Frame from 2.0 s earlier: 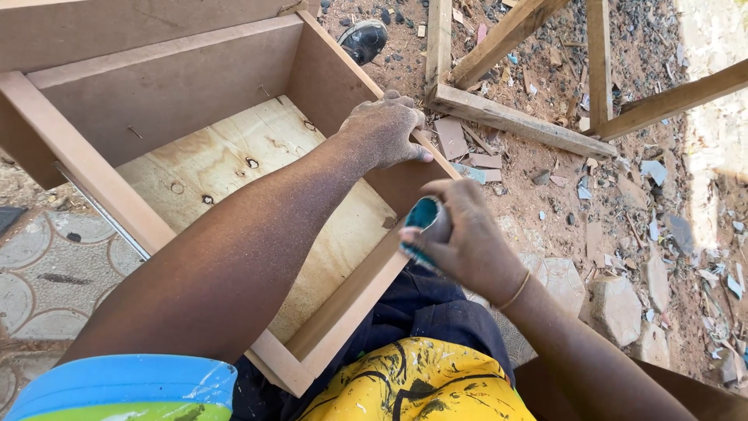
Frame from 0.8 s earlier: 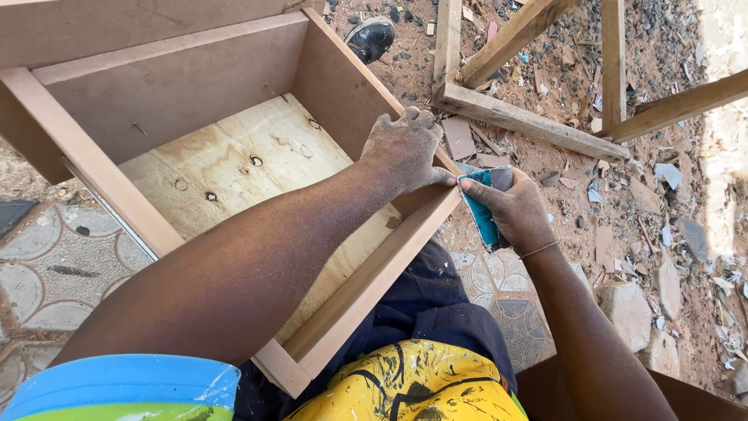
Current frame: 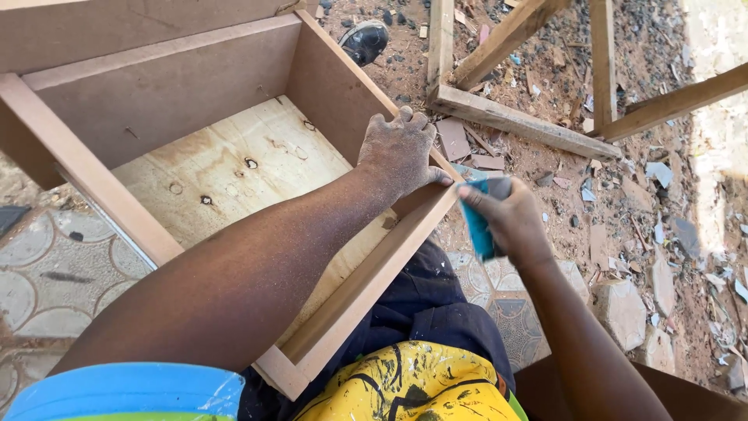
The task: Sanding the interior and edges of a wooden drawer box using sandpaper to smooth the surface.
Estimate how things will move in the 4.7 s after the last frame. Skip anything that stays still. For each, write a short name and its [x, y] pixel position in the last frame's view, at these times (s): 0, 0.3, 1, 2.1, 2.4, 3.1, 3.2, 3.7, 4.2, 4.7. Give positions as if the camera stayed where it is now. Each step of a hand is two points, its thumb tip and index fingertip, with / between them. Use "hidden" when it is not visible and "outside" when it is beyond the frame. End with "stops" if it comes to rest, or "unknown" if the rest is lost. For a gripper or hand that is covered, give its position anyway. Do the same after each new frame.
wooden drawer box: [228, 175] [226, 177] [225, 178] [228, 178] [226, 179] [232, 174] [235, 171] [231, 165] [234, 164] [243, 167]
folded teal-backed sandpaper: [482, 210] [482, 202] [477, 197] [473, 205] [471, 205] [404, 220] [368, 260] [340, 268] [348, 255] [421, 239]
left hand: [448, 177]/[422, 138] [446, 177]/[422, 137] [446, 178]/[421, 138] [438, 170]/[422, 139] [432, 166]/[421, 141] [403, 131]/[415, 129] [407, 130]/[415, 130] [413, 129]/[407, 122] [410, 127]/[406, 121] [413, 124]/[409, 116]
right hand: [451, 192]/[479, 196] [452, 190]/[484, 192] [455, 181]/[473, 181] [449, 191]/[483, 187] [446, 191]/[476, 183] [397, 211]/[392, 213] [357, 256]/[345, 250] [352, 276]/[333, 237] [343, 252]/[340, 221] [396, 247]/[435, 216]

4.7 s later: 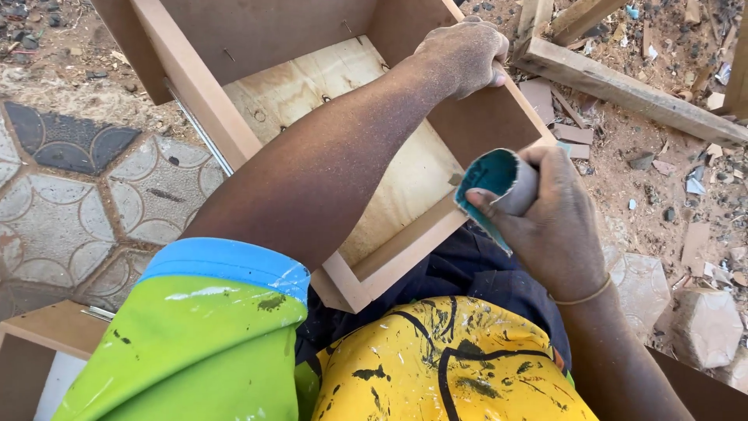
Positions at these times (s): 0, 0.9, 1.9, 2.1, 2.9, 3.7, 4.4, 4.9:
folded teal-backed sandpaper: [497, 191] [512, 201] [455, 236] [415, 266] [450, 182] [455, 197] [383, 251] [426, 224]
left hand: [501, 77]/[497, 68] [493, 78]/[491, 63] [487, 74]/[489, 58] [488, 73]/[486, 60] [489, 77]/[487, 69] [486, 78]/[481, 67] stops
right hand: [469, 196]/[517, 169] [485, 200]/[513, 198] [422, 225]/[462, 223] [375, 266]/[412, 250] [426, 193]/[448, 170] [440, 214]/[444, 183] [364, 277]/[374, 235] [399, 246]/[423, 216]

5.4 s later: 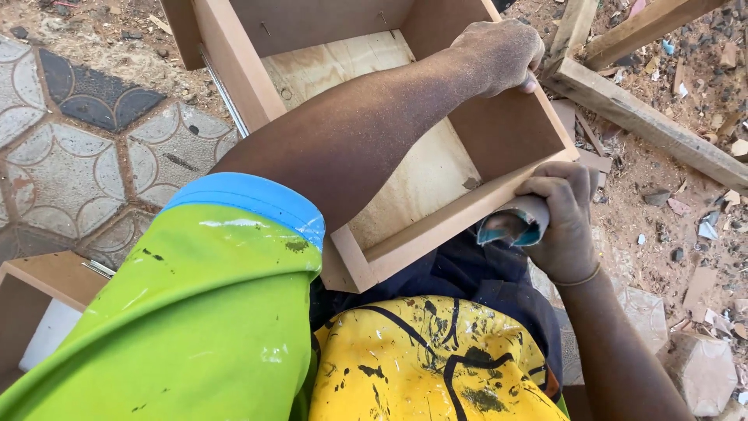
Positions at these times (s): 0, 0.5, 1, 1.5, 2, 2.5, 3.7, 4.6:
wooden drawer box: [356, 99] [358, 95] [354, 100] [358, 101] [354, 100] [356, 98] [354, 118] [349, 123]
folded teal-backed sandpaper: [512, 223] [418, 236] [370, 267] [399, 243] [447, 217] [518, 184] [600, 157] [582, 184]
left hand: [529, 88]/[527, 77] [531, 84]/[526, 77] [527, 87]/[528, 81] [531, 91]/[533, 82] [523, 90]/[526, 70] [530, 89]/[532, 71] [529, 98]/[529, 85] [555, 143]/[535, 60]
right hand: [484, 225]/[522, 192] [397, 261]/[412, 210] [356, 292]/[343, 222] [369, 266]/[383, 206] [420, 243]/[435, 191] [485, 198]/[520, 167] [572, 153]/[606, 161] [556, 169]/[573, 179]

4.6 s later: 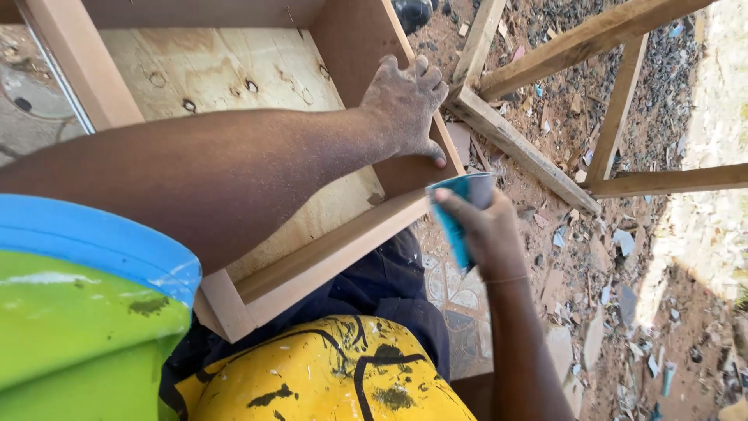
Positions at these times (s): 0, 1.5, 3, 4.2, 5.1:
folded teal-backed sandpaper: [460, 210] [484, 205] [510, 168] [467, 210] [467, 207]
left hand: [441, 168]/[427, 88] [435, 176]/[449, 183] [461, 171]/[465, 146] [408, 134]/[408, 127] [427, 190]/[439, 181]
right hand: [440, 195]/[453, 204] [473, 179]/[479, 202] [508, 191]/[508, 180] [473, 236]/[471, 201] [466, 217]/[475, 183]

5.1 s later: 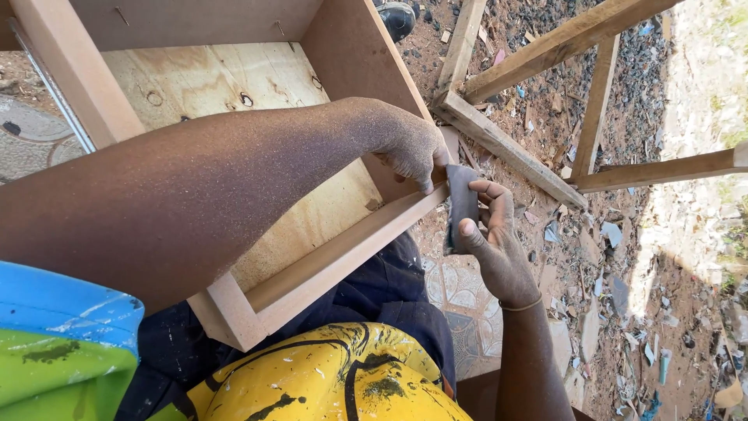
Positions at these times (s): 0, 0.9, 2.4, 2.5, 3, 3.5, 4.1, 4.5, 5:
folded teal-backed sandpaper: [462, 208] [479, 215] [476, 208] [461, 215] [478, 200] [446, 222] [446, 223] [448, 225] [490, 196]
left hand: [420, 193]/[432, 184] [443, 187]/[433, 180] [420, 177]/[434, 170] [417, 178]/[434, 170] [416, 176]/[431, 169] [409, 186]/[429, 177] stops
right hand: [462, 219]/[468, 184] [480, 206]/[492, 186] [441, 186]/[465, 195] [425, 196]/[454, 204] [454, 178]/[486, 188] [411, 203]/[443, 204] [404, 208]/[443, 209] [403, 211]/[444, 209] [470, 170]/[493, 188]

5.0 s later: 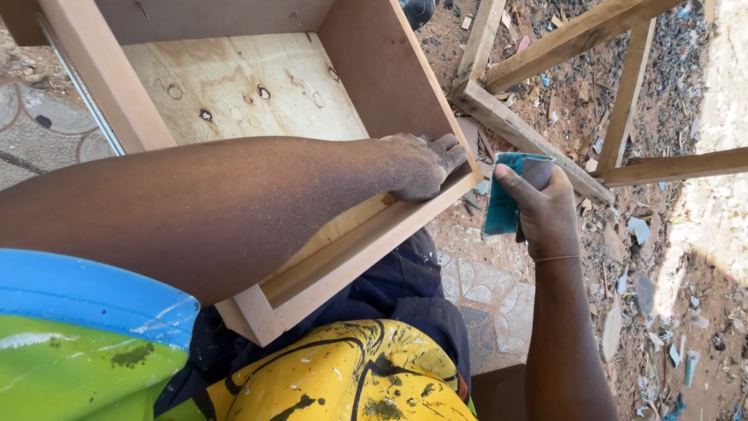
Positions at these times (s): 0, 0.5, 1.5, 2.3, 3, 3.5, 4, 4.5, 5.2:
wooden drawer box: [248, 131] [254, 124] [264, 108] [265, 98] [270, 99] [270, 97] [261, 95] [275, 98] [311, 96]
folded teal-backed sandpaper: [514, 189] [454, 226] [405, 247] [335, 294] [376, 266] [479, 209] [316, 296] [473, 216] [492, 238]
left hand: [429, 177]/[450, 164] [433, 176]/[447, 165] [438, 193]/[466, 148] [435, 174]/[464, 143] [416, 185]/[459, 147] [422, 182]/[453, 155] [410, 186]/[456, 144] [435, 160]/[428, 164] [406, 224]/[383, 207]
right hand: [493, 162]/[518, 180] [411, 211]/[443, 210] [378, 236]/[408, 217] [300, 301]/[343, 252] [346, 253]/[392, 233] [459, 189]/[494, 190] [270, 303]/[342, 259] [453, 197]/[474, 201] [466, 237]/[495, 220]

